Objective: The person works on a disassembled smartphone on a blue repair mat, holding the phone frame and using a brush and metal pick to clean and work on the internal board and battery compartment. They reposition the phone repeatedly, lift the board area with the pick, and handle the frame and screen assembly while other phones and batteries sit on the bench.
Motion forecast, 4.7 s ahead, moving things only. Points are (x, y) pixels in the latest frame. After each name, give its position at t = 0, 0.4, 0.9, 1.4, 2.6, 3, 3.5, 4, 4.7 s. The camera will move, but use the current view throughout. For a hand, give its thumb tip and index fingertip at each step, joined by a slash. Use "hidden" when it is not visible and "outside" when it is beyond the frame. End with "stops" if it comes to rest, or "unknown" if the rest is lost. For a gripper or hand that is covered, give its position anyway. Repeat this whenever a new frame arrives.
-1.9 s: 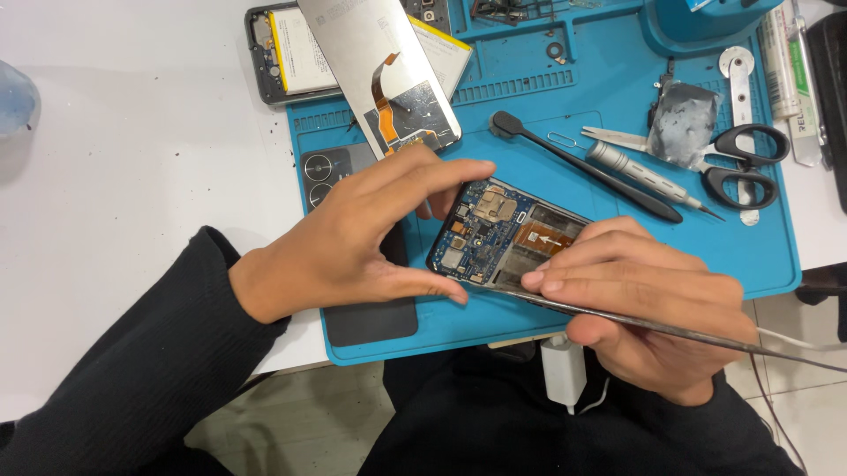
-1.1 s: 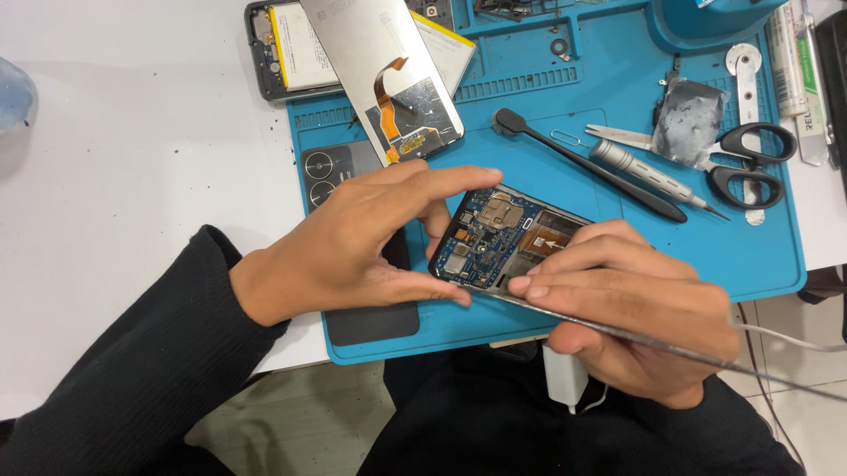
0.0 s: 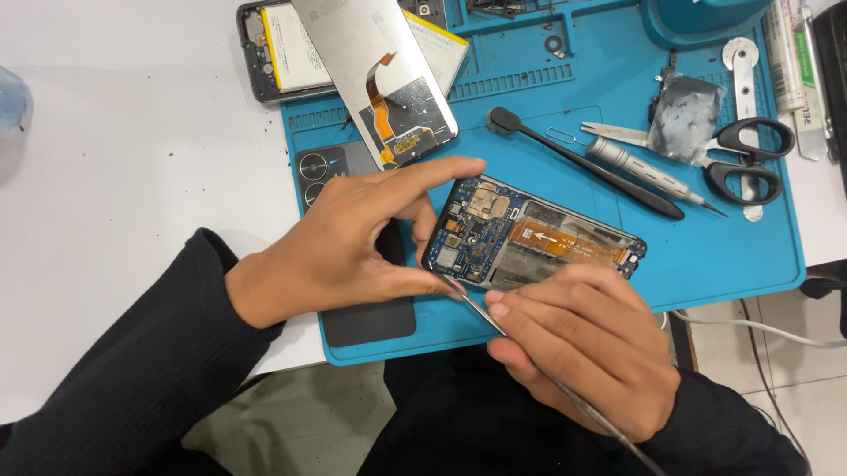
double-ended metal pick: (556, 381) (536, 387) (496, 388) (487, 384) (574, 376) (643, 310) (558, 268) stops
left hand: (455, 303)/(478, 165) (457, 299)/(479, 164) (458, 294)/(477, 158) (458, 297)/(475, 157) (458, 283)/(473, 146) (463, 288)/(473, 160) (454, 294)/(457, 187) (454, 286)/(480, 248) (465, 283)/(476, 246)
right hand: (491, 342)/(498, 304) (477, 351)/(492, 312) (457, 358)/(474, 325) (454, 349)/(470, 323) (530, 332)/(529, 305) (586, 276)/(584, 251) (522, 268)/(495, 230) stops

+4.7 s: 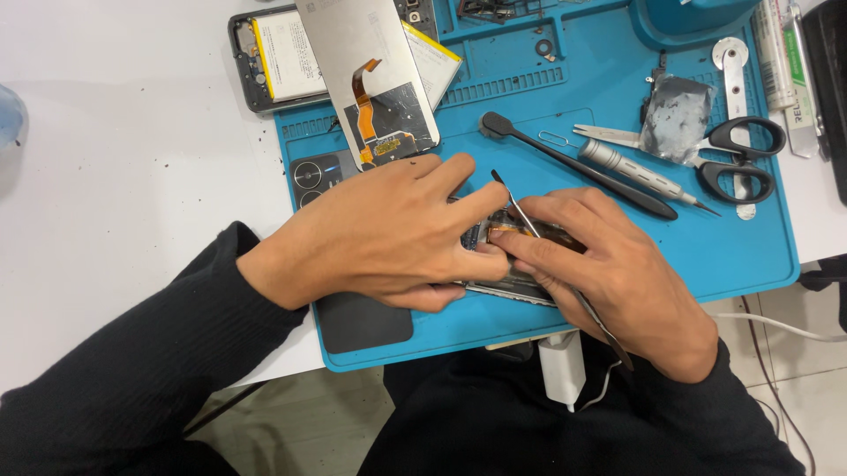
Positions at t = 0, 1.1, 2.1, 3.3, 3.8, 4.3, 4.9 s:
opened smartphone frame with blue circuit board: (521, 255) (514, 261) (531, 213) (475, 295) stops
double-ended metal pick: (560, 271) (571, 284) (603, 263) (610, 261) (599, 256) (596, 258) (606, 254)
left hand: (463, 285)/(473, 249) (438, 300)/(469, 219) (505, 283)/(501, 160) (503, 312)/(524, 309) (496, 307)/(487, 312) (494, 303)/(486, 306) (499, 304)/(507, 309)
right hand: (524, 266)/(494, 234) (508, 312)/(512, 246) (502, 274)/(563, 198) (499, 285)/(531, 201) (498, 277)/(524, 202) (492, 269)/(521, 199) (497, 269)/(525, 194)

